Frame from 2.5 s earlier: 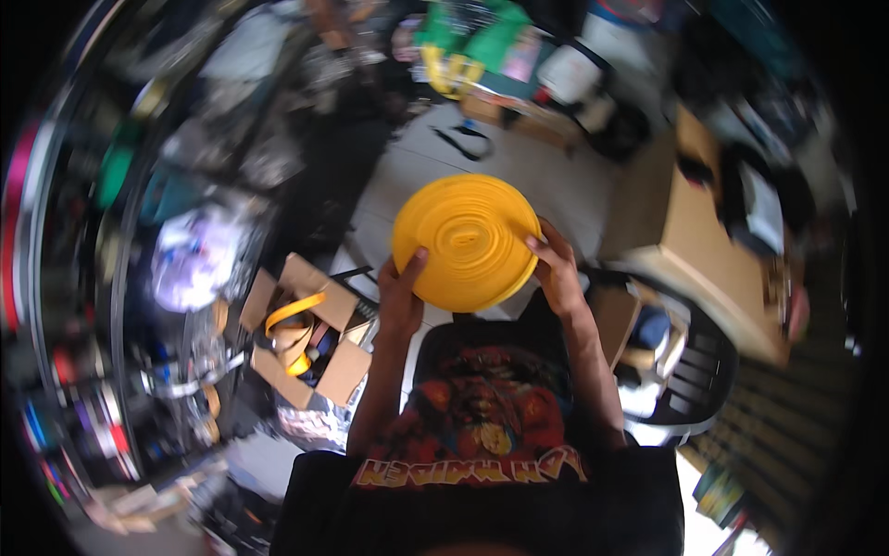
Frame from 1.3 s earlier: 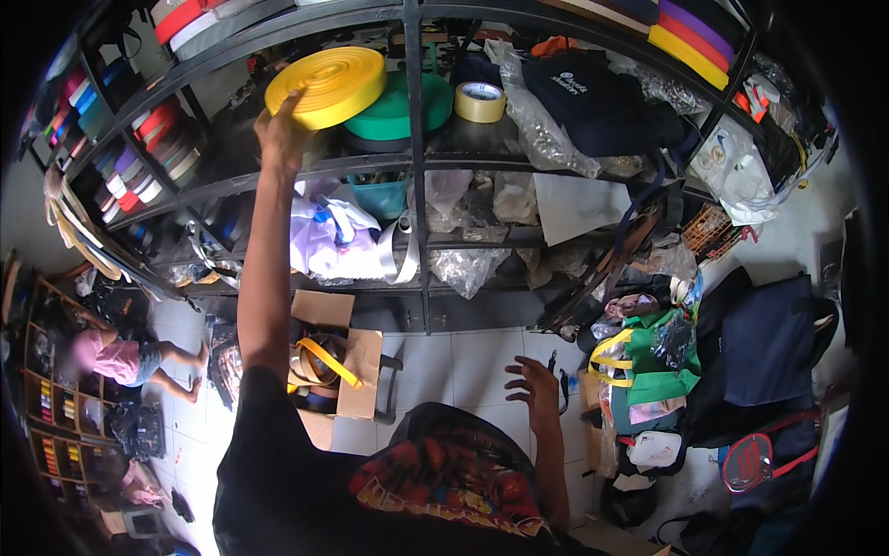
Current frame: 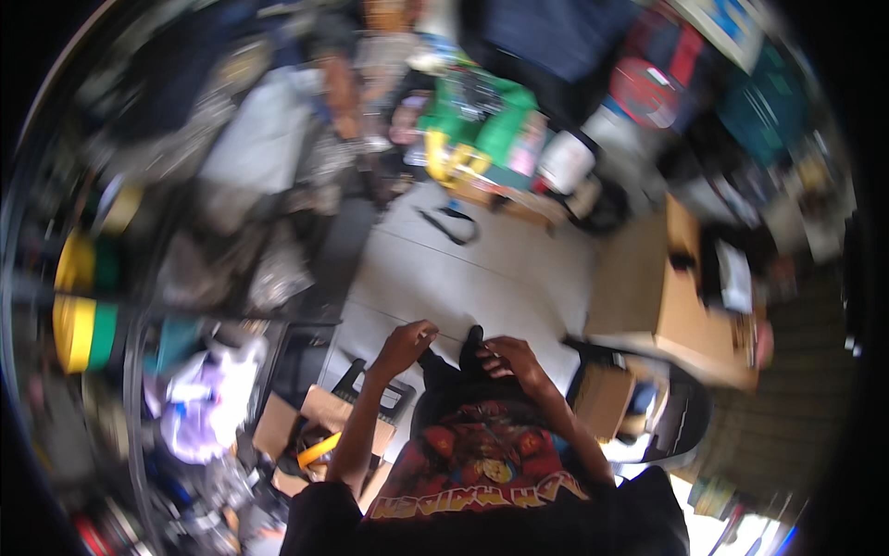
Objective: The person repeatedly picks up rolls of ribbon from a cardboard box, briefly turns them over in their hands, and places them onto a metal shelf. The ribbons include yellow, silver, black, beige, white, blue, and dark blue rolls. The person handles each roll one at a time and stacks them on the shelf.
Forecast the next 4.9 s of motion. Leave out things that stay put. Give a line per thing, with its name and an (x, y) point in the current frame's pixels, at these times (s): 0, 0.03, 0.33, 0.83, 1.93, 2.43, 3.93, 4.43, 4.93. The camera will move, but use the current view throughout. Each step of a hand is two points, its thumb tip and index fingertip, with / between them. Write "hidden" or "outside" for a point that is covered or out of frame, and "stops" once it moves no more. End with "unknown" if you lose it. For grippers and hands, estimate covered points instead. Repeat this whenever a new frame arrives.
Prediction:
silver ribbon roll: hidden hidden hidden (673, 450) (636, 436) (640, 438) (670, 445) (626, 439) (596, 432)
left hand: (432, 335)/(433, 327) (447, 344)/(447, 336) (514, 392)/(517, 388) (599, 448)/(594, 444) (576, 366)/(568, 365) (624, 416)/(616, 417) (622, 416)/(621, 400) (613, 460)/(638, 408) (563, 415)/(577, 389)
right hand: (495, 343)/(484, 343) (502, 345)/(491, 346) (562, 388)/(549, 383) (629, 447)/(622, 439) (628, 440)/(622, 452) (634, 435)/(626, 447) (657, 468)/(681, 450) (613, 453)/(631, 431) (602, 453)/(621, 418)

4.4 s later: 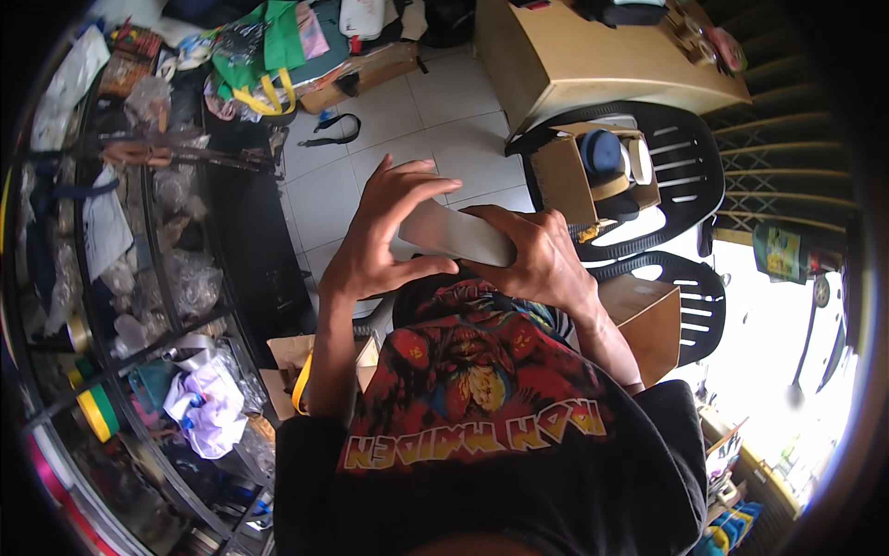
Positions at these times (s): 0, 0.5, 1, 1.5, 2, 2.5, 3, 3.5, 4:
silver ribbon roll: (456, 234) (386, 253) (332, 187) (275, 154) (224, 195) (191, 314) (173, 514) (107, 483) (88, 444)
left hand: (460, 273)/(445, 179) (339, 256)/(335, 217) (282, 243)/(276, 211) (274, 243)/(267, 228) (289, 284)/(278, 284) (255, 324)/(253, 347) (219, 475)/(220, 474) (104, 462)/(110, 471) (86, 435)/(92, 431)
right hand: (478, 260)/(475, 215) (425, 273)/(424, 210) (367, 168)/(376, 87) (315, 107)/(308, 64) (262, 135)/(257, 117) (233, 231)/(238, 197) (194, 419)/(178, 386) (289, 366)/(296, 357) (313, 338)/(315, 334)

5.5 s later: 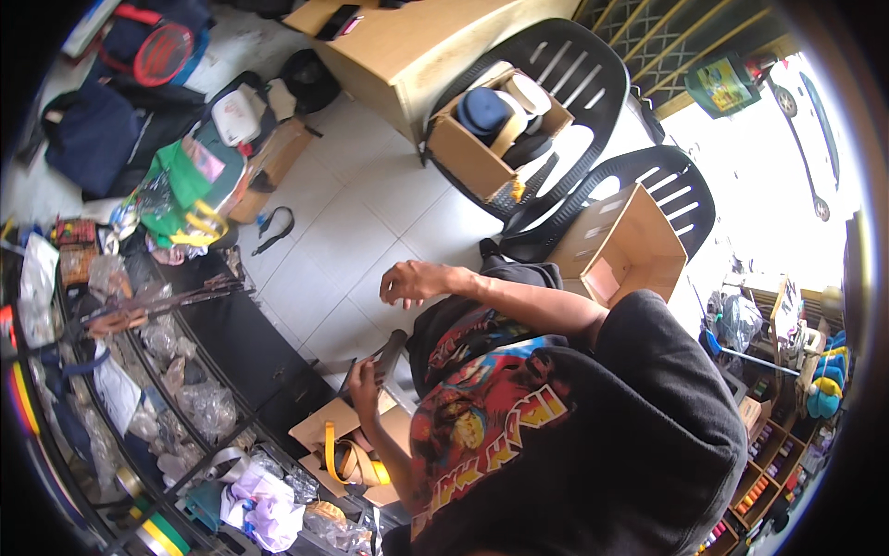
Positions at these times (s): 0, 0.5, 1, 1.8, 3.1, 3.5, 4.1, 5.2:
black ribbon roll: (528, 149) (528, 149) (528, 145) (569, 137) (255, 368) (197, 385) (173, 397) (192, 536)
left hand: (368, 362)/(373, 358) (406, 339)/(406, 341) (383, 341)/(382, 345) (437, 176)/(438, 180) (270, 406)/(261, 381) (230, 424)/(230, 408) (209, 436)/(213, 436) (218, 546)/(236, 551)
right hand: (389, 295)/(388, 297) (517, 191)/(516, 196) (525, 159)/(534, 173) (581, 172)/(578, 173) (274, 298)/(273, 281) (211, 321)/(205, 299) (154, 349)/(152, 348) (176, 514)/(165, 505)

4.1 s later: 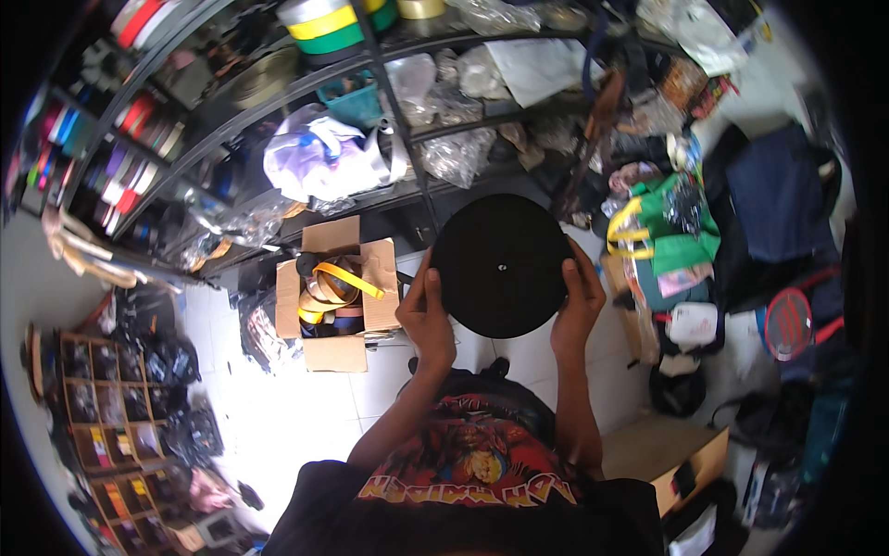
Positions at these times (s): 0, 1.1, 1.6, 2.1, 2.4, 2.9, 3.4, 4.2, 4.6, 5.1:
black ribbon roll: (501, 265) (301, 99) (260, 73) stops
beige ribbon roll: (522, 551) (522, 551) (522, 551) (522, 551) (522, 551) (522, 551) (522, 551) (522, 551) (520, 545) outside
left hand: (431, 269)/(429, 252) (281, 150)/(273, 152) (231, 97)/(228, 102) (226, 107)/(227, 109) (234, 138)/(236, 134) (501, 339)/(512, 332) (506, 453)/(508, 451) (533, 497)/(533, 491) (544, 459)/(542, 451) (522, 468)/(520, 461)
right hand: (568, 259)/(570, 239) (347, 105)/(367, 80) (278, 95)/(308, 62) (280, 96)/(305, 64) (371, 181)/(374, 171) (494, 433)/(498, 432) (382, 455)/(377, 452) (480, 528)/(474, 529) (522, 521)/(507, 527) (481, 548)/(481, 545)

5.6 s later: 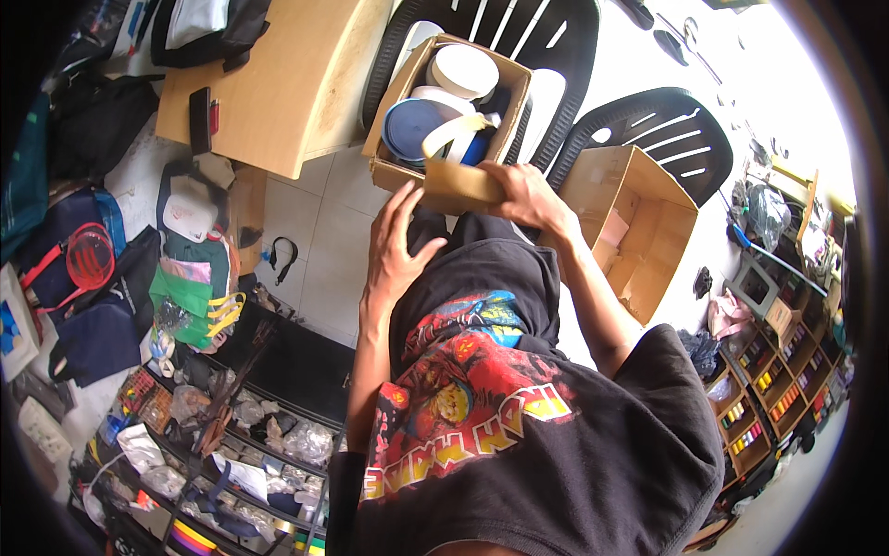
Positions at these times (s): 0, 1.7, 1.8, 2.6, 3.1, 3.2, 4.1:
beige ribbon roll: (463, 185) (319, 472) (318, 475) (315, 517) outside outside outside
left hand: (438, 237)/(421, 196) (338, 475)/(330, 452) (340, 477)/(335, 457) (335, 512)/(346, 510) outside outside outside
right hand: (493, 207)/(484, 169) (317, 465)/(285, 447) (313, 467)/(283, 450) (310, 504)/(292, 494) (307, 503)/(305, 501) (305, 503)/(303, 501) (288, 554)/(282, 549)

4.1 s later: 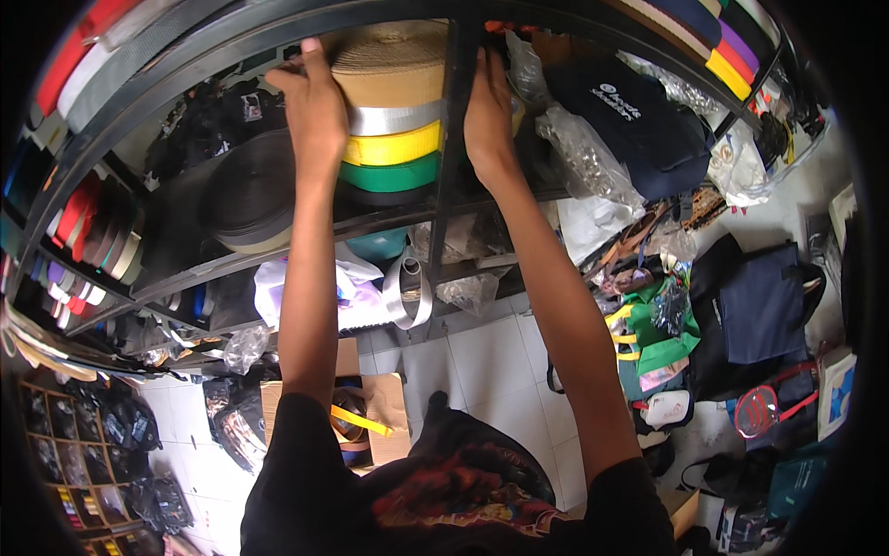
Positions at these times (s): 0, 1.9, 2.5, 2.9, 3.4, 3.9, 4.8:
left hand: (310, 39)/(301, 64) outside outside outside outside outside outside
right hand: (475, 51)/(479, 42) outside outside (390, 551)/(389, 543) (396, 537)/(396, 530) outside outside

